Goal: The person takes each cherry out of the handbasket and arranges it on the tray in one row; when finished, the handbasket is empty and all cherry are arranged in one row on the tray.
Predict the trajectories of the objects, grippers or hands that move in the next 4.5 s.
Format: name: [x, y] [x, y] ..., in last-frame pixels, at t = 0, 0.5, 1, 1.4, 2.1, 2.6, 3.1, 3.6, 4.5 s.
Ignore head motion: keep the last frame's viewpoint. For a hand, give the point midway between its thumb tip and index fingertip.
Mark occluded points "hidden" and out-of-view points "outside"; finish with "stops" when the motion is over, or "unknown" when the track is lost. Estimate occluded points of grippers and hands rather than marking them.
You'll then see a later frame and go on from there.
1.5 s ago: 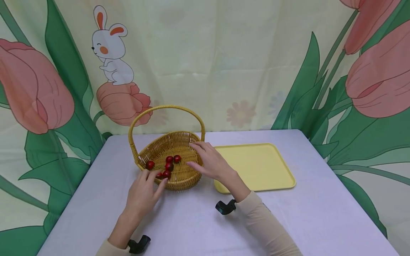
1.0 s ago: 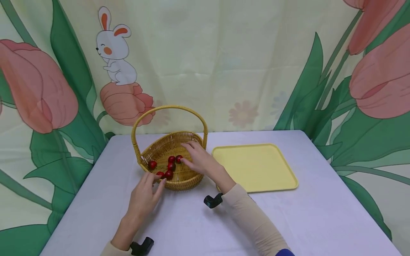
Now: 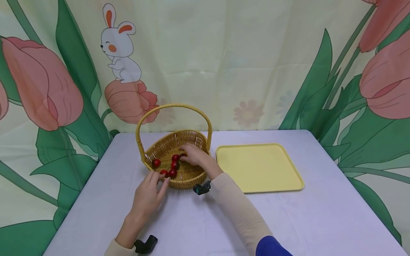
red cherry: [183, 156] [182, 156] [183, 151] [195, 152] [214, 154] [225, 152] [225, 153] stops
right hand: [181, 154] [181, 159] [181, 153] [188, 154] [213, 156] [223, 153] [226, 153] [223, 154] [224, 148]

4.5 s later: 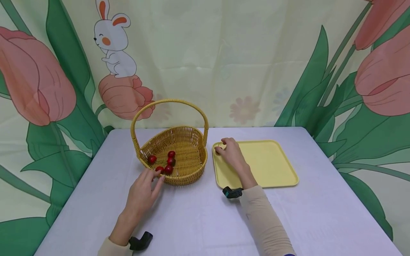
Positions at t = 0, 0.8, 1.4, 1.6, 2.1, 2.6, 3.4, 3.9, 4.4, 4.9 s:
red cherry: [171, 154] [171, 154] [171, 154] [171, 154] [171, 154] [171, 155] [175, 151] [183, 149] [198, 146] [216, 137]
right hand: [221, 144] [209, 139] [183, 144] [180, 145] [175, 149] [172, 155] [174, 152] [182, 150] [197, 149] [215, 139]

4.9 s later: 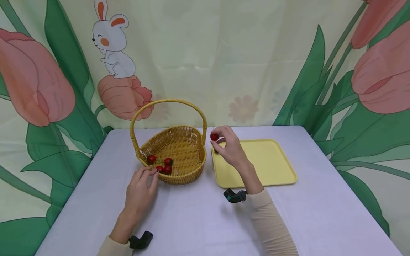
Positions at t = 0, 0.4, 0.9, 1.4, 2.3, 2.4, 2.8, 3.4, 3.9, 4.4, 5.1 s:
red cherry: [215, 137] [221, 136] [226, 144] [226, 147] stops
right hand: [213, 138] [220, 137] [226, 144] [226, 147] [226, 148] [226, 148] [227, 145] [224, 136] [212, 136] [192, 140] [173, 148]

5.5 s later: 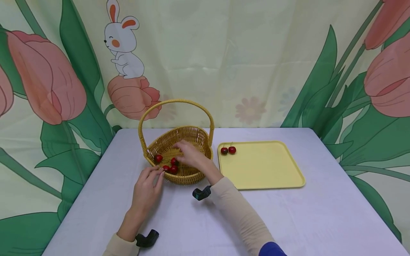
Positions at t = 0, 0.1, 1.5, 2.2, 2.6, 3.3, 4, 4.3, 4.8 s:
red cherry: [174, 161] [174, 161] [177, 155] [204, 148] [224, 140] [241, 144] [240, 148] stops
right hand: [175, 153] [175, 155] [178, 157] [204, 151] [224, 142] [242, 145] [242, 149] [241, 148] [243, 140]

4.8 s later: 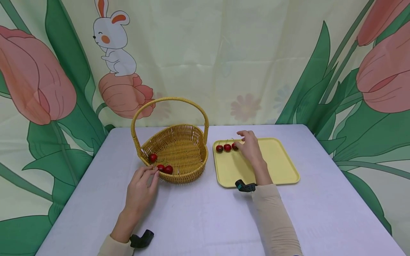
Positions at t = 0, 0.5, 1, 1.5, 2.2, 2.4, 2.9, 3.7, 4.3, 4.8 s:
red cherry: [168, 169] [168, 169] [168, 169] [168, 169] [168, 169] [168, 169] [167, 167] [177, 154] [194, 151] [213, 146]
right hand: [238, 138] [226, 132] [205, 135] [181, 144] [167, 160] [166, 165] [168, 169] [176, 159] [194, 154] [211, 150]

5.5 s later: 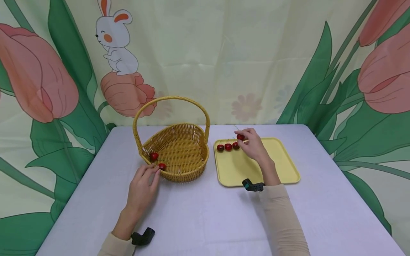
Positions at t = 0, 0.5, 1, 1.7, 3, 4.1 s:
right hand: [239, 137] [245, 142] [246, 144] [246, 142] [220, 134] [171, 152]

